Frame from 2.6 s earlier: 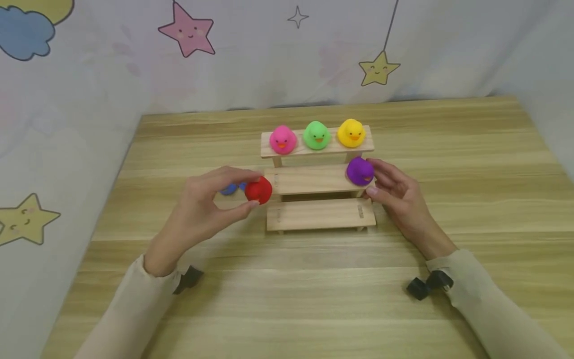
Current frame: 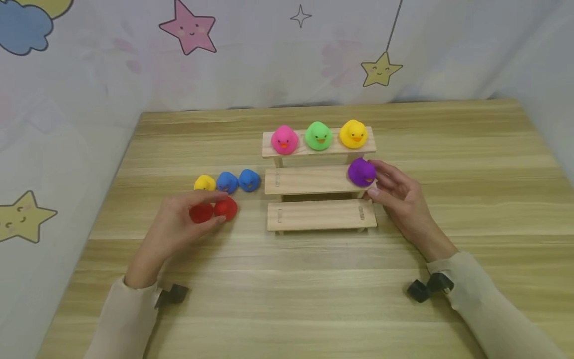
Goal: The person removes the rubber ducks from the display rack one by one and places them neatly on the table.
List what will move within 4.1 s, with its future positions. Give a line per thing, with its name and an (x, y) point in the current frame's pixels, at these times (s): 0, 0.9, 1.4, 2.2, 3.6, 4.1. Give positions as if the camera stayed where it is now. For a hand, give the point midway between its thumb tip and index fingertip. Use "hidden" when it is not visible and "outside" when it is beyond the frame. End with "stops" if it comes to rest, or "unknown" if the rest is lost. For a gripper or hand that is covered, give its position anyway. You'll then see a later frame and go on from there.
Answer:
left hand: (221, 208) (221, 208) (226, 202) (265, 195) (335, 184) (357, 177)

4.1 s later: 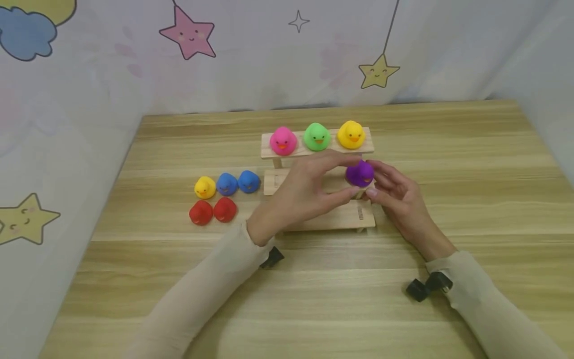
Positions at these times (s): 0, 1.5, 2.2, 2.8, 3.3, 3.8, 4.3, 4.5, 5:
purple rubber duck: (361, 174) (361, 173) (357, 182) (333, 189) (305, 191) (270, 184) (243, 184) (242, 185) (244, 198)
left hand: (354, 177) (365, 171) (361, 179) (333, 190) (304, 194) (267, 188) (239, 186) (239, 188) (243, 198)

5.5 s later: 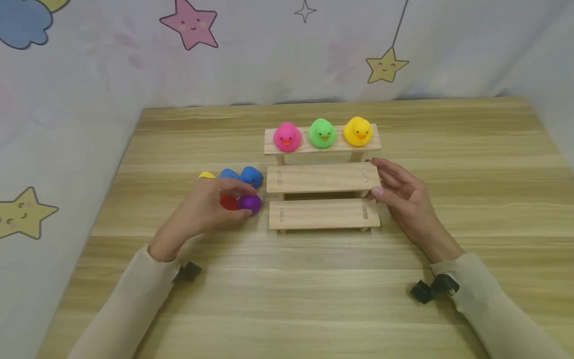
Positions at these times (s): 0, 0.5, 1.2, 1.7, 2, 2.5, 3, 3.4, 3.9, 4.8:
pink rubber duck: (288, 137) (288, 137) (288, 137) (288, 137) (288, 137) (285, 139) (267, 153) (242, 166) (216, 185) (197, 222)
left hand: (248, 205) (248, 204) (252, 162) (280, 137) (286, 136) (284, 138) (262, 157) (237, 172) (211, 191) (190, 228)

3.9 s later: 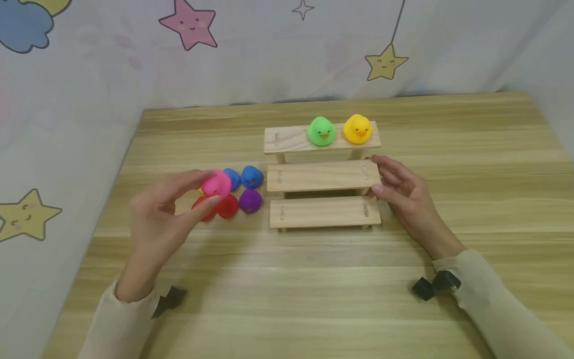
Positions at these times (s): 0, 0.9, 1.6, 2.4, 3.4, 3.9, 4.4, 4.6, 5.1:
pink rubber duck: (216, 184) (199, 221) (200, 236) (198, 236) (205, 236) (205, 236) (205, 236) (205, 236) hidden
left hand: (211, 191) (192, 227) (196, 238) (194, 236) (226, 205) (255, 181) (279, 155) (283, 149) (303, 137)

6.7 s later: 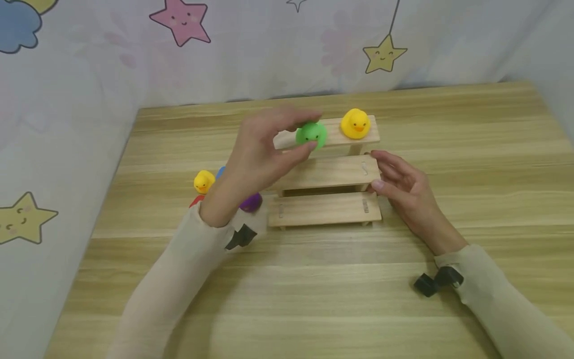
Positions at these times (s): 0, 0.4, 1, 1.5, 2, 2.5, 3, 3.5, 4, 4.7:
green rubber duck: (311, 136) (298, 151) (261, 184) (252, 203) (249, 218) (230, 227) (224, 232) stops
left hand: (314, 132) (298, 150) (258, 188) (248, 205) (244, 221) (228, 231) (221, 236) (219, 234) (229, 211) (294, 153)

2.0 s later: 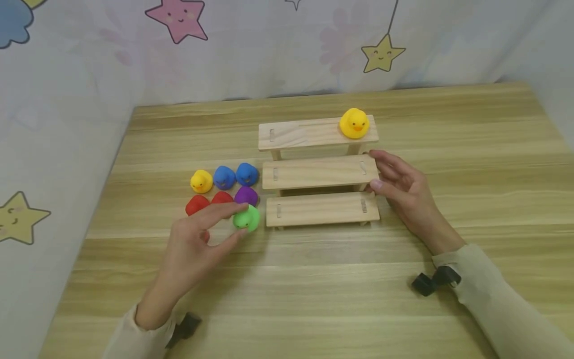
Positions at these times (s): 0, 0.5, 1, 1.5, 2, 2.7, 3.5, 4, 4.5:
green rubber duck: (247, 218) (228, 228) (221, 233) (220, 232) (220, 231) (220, 231) (220, 231) (220, 231) hidden
left hand: (242, 221) (225, 231) (218, 236) (216, 234) (227, 212) (293, 152) (350, 120) (359, 116) (351, 127)

